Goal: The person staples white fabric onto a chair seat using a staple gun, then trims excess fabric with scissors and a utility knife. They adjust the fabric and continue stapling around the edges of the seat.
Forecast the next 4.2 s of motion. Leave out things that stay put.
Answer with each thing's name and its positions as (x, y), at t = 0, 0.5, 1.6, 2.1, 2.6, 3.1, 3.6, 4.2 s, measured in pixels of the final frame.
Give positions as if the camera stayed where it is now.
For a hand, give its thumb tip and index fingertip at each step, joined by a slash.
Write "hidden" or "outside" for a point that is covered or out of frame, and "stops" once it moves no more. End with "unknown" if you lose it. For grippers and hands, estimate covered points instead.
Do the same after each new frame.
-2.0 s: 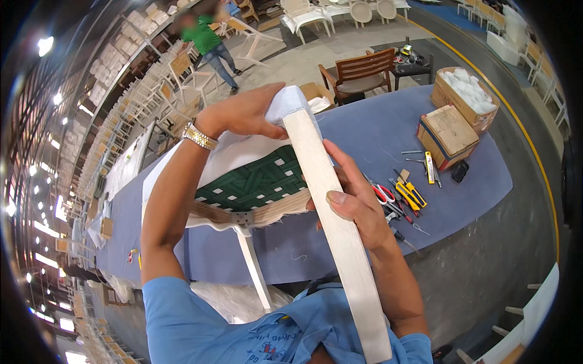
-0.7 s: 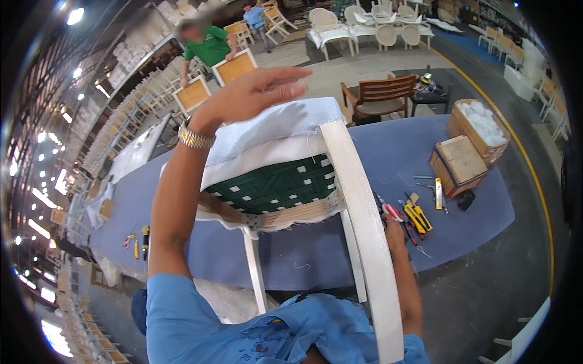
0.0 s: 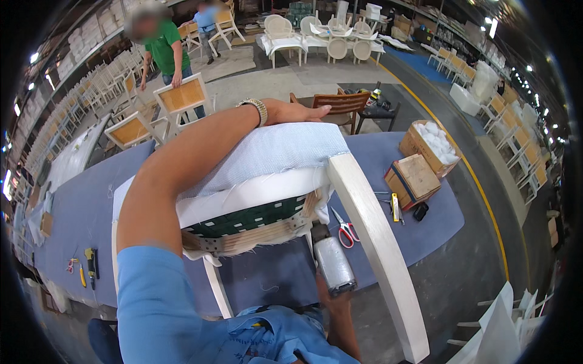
white wooden chair with upholstered seat: (260, 189) (257, 189) (264, 194) (258, 199) (257, 202) (253, 199) (249, 212) (255, 191)
silver pneumatic staple gun: (332, 262) (319, 212) (319, 241) (311, 221) (311, 222) (316, 218) (317, 219) (326, 223)
left hand: (330, 108)/(322, 126) (316, 111)/(314, 132) (310, 167)/(329, 125) (294, 164)/(331, 126) (295, 165)/(334, 127) (289, 168)/(334, 126) (292, 192)/(337, 148) (320, 88)/(321, 102)
right hand: (318, 271)/(331, 256) (303, 228)/(317, 210) (298, 234)/(322, 207) (296, 237)/(324, 207) (297, 239)/(324, 209) (300, 243)/(323, 207) (302, 239)/(322, 209) (308, 234)/(320, 220)

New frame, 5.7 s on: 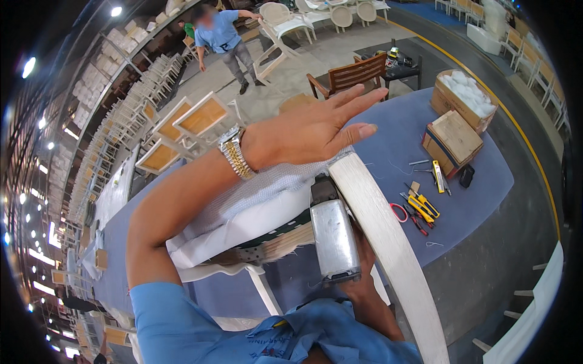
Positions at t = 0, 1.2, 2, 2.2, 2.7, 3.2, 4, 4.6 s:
white wooden chair with upholstered seat: (266, 207) (273, 210) (270, 204) (266, 209) (267, 218) (264, 224) (294, 221) (292, 223)
silver pneumatic staple gun: (333, 235) (337, 228) (344, 225) (339, 227) (329, 238) (328, 234) (320, 270) (320, 270)
left hand: (369, 132)/(376, 89) (370, 135)/(376, 92) (304, 152)/(313, 114) (303, 172)/(308, 120) (285, 183)/(313, 122) (283, 196)/(316, 135) (272, 208)/(255, 145) (276, 211)/(255, 144)
right hand: (326, 230)/(331, 212) (326, 248)/(339, 221) (330, 242)/(340, 219) (331, 245)/(340, 218) (305, 267)/(332, 218) (317, 257)/(332, 223) (354, 274)/(355, 262) (307, 115)/(302, 97)

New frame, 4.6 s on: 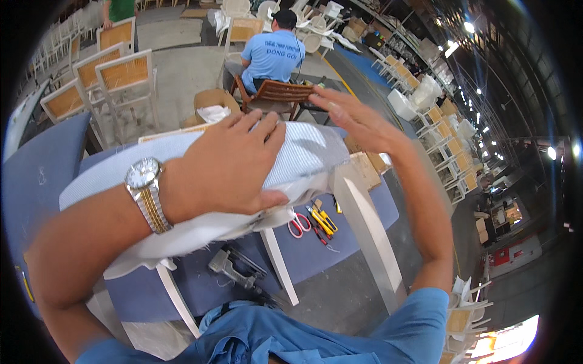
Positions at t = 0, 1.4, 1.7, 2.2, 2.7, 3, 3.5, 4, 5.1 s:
white wooden chair with upholstered seat: (255, 214) (282, 186) (263, 190) (270, 194) (273, 203) (277, 201) (265, 204) (252, 203) (244, 209)
yellow-handled staple remover: (326, 218) (326, 218) (326, 218) (326, 218) (326, 218) (326, 218) (320, 220) (285, 272) (299, 235)
left hand: (281, 196)/(279, 125) (271, 207)/(296, 150) (277, 220)/(309, 184) (257, 177)/(274, 127) (264, 184)/(263, 114) (260, 189)/(275, 118) (275, 197)/(278, 121) (288, 178)/(279, 115) (280, 181)/(288, 116)
right hand: (332, 124)/(316, 105) (395, 133)/(351, 118) (322, 135)/(302, 123) (412, 155)/(408, 140) (321, 239)/(326, 234) (320, 229)/(328, 223) (321, 226)/(322, 229) (296, 281)/(287, 271) (297, 252)/(315, 231)

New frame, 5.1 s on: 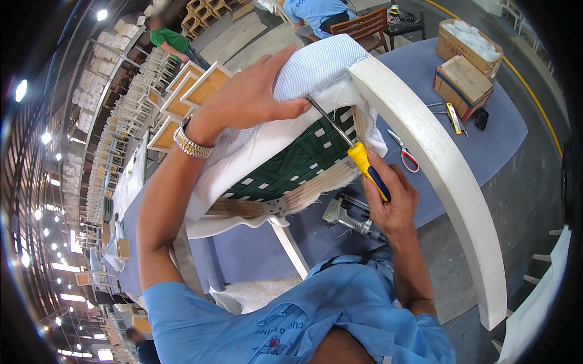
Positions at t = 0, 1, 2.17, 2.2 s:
yellow-handled staple remover: (361, 159) (344, 148) (342, 144) (345, 140)
left hand: (302, 106)/(289, 48) (303, 110)/(291, 50) (300, 121)/(300, 55) (297, 125)/(302, 58)
right hand: (364, 180)/(372, 150) (344, 165)/(349, 142) (347, 145)/(343, 146) (348, 144)/(347, 144)

